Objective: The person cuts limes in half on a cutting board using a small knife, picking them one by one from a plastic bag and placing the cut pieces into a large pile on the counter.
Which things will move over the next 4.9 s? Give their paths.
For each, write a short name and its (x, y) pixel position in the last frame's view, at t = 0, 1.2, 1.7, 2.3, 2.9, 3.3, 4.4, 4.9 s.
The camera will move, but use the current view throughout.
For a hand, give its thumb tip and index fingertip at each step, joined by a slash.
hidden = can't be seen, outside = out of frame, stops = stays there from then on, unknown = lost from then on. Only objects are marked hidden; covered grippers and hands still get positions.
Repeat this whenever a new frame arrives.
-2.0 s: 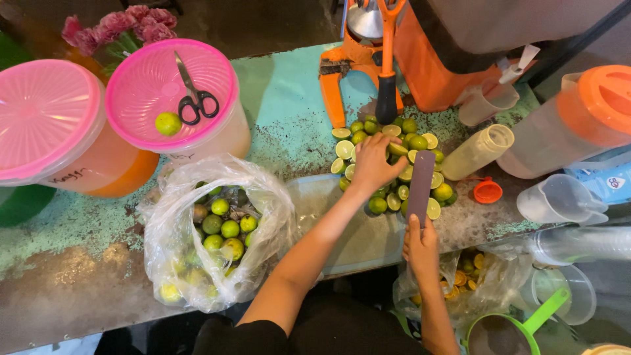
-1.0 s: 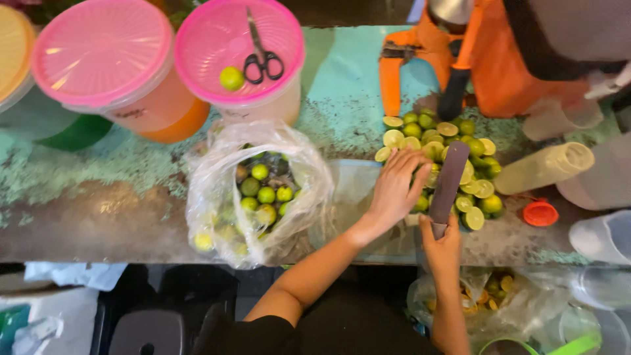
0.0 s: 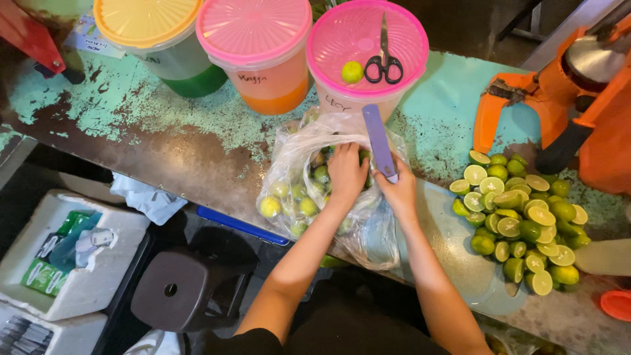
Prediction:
purple knife: (383, 156) (398, 172) (471, 237) (471, 268) (467, 288) (465, 275) (453, 261) (449, 252)
small yellow-green lime: hidden (370, 177) (434, 256) (410, 298) (433, 250) (448, 230) (446, 226) (443, 223)
left hand: (367, 160)/(360, 150) (364, 171)/(367, 159) (442, 243)/(449, 250) (420, 326)/(431, 296) (435, 264)/(440, 238) (446, 240)/(453, 212) (443, 225)/(442, 217) (442, 223)/(440, 215)
right hand: (375, 169)/(389, 149) (390, 194)/(399, 178) (451, 250)/(459, 246) (452, 279)/(461, 275) (451, 302)/(469, 296) (454, 296)/(464, 291) (451, 281)/(458, 283) (447, 275)/(452, 276)

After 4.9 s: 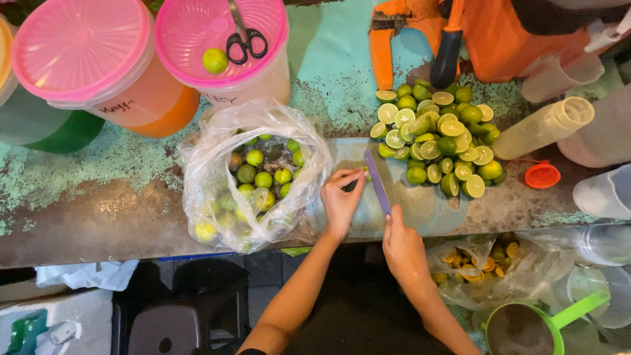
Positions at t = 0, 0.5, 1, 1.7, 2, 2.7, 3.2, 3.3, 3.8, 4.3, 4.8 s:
purple knife: (383, 197) (372, 171) (365, 158) (376, 196) (375, 188) (376, 195) (414, 213) (421, 210) (504, 211) (527, 219) (438, 197)
small yellow-green lime: (366, 174) (365, 173) (364, 176) (367, 175) (367, 179) (365, 182) (383, 178) (384, 177) hidden hidden hidden
left hand: (365, 174)/(361, 168) (363, 175)/(359, 168) (361, 175)/(359, 168) (361, 175)/(358, 170) (361, 178)/(360, 173) (365, 185)/(363, 174) (390, 190)/(378, 163) (393, 187)/(383, 166) (470, 199)/(463, 175) (467, 211)/(466, 185) (340, 194)/(351, 174)
right hand: (388, 218)/(393, 217) (378, 193)/(382, 187) (370, 180)/(374, 178) (378, 216)/(381, 209) (375, 204)/(381, 198) (377, 216)/(384, 209) (412, 228)/(407, 231) (419, 226)/(412, 228) (493, 226)/(487, 239) (513, 232)/(508, 241) (428, 215)/(425, 215)

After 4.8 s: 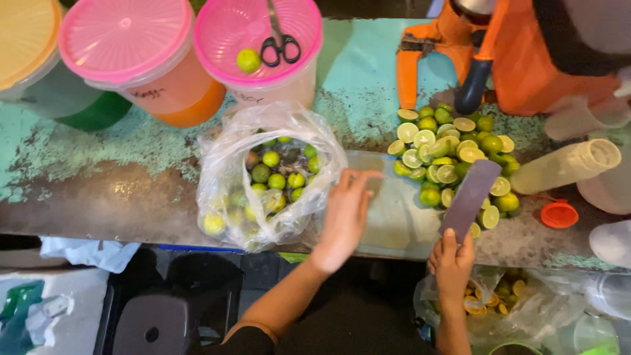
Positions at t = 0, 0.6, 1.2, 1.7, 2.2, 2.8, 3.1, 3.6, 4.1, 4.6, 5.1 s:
purple knife: (461, 215) (399, 206) (397, 210) (412, 217) (395, 208) (389, 203) (386, 183) (385, 176) (384, 192) (384, 206) (442, 214)
green lime: (314, 165) (322, 163) (316, 153) (380, 190) (380, 192) (378, 193) (378, 192) (379, 192) (378, 189) (375, 185) (399, 189)
left hand: (365, 196)/(379, 178) (321, 153)/(311, 147) (310, 157)/(312, 140) (382, 199)/(383, 177) (378, 192)/(376, 187) (378, 191)/(376, 185) (376, 190)/(376, 183) (377, 190)/(376, 185) (376, 187)/(374, 181) (371, 181)/(371, 177) (406, 200)/(395, 177)
right hand: (448, 231)/(445, 231) (391, 224)/(388, 224) (389, 229)/(386, 229) (403, 233)/(402, 236) (393, 227)/(398, 230) (390, 225)/(397, 221) (385, 201)/(387, 201) (385, 199)/(388, 202) (382, 214)/(389, 209) (384, 228)/(390, 229) (433, 231)/(430, 226)

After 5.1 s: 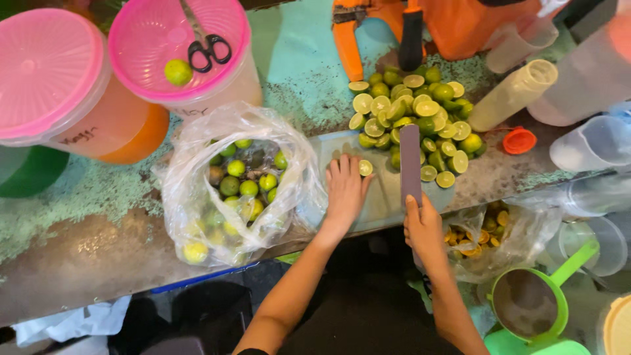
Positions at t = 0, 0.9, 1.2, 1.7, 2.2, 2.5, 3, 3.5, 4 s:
purple knife: (411, 179) (461, 171) (405, 173) (370, 181) (373, 187) (373, 188) (363, 189) (360, 187) (348, 163)
large green lime: (281, 160) (281, 160) (280, 159) (279, 159) (301, 173) (345, 180) stops
left hand: (375, 176)/(358, 157) (436, 182)/(425, 149) (289, 166)/(287, 158) (286, 168)/(274, 154) (298, 187)/(295, 159) (347, 191)/(338, 172) (342, 178)/(337, 178) (342, 176)/(341, 173) (343, 179)/(340, 170)
right hand: (408, 198)/(403, 194) (454, 191)/(448, 199) (401, 194)/(398, 200) (368, 201)/(365, 206) (370, 206)/(367, 208) (372, 207)/(370, 210) (368, 210)/(375, 214) (365, 208)/(372, 209) (353, 180)/(357, 181)

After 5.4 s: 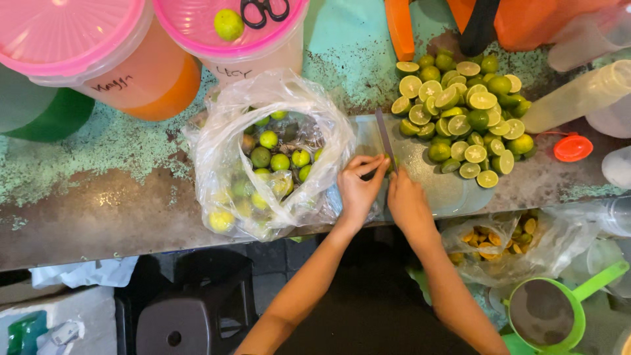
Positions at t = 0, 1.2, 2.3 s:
purple knife: (387, 153) (390, 157) (418, 176)
left hand: (385, 162)/(382, 155) (368, 160)/(367, 144) (376, 162)/(376, 144)
right hand: (392, 174)/(396, 174) (392, 180)/(406, 177) (424, 229)/(424, 211)

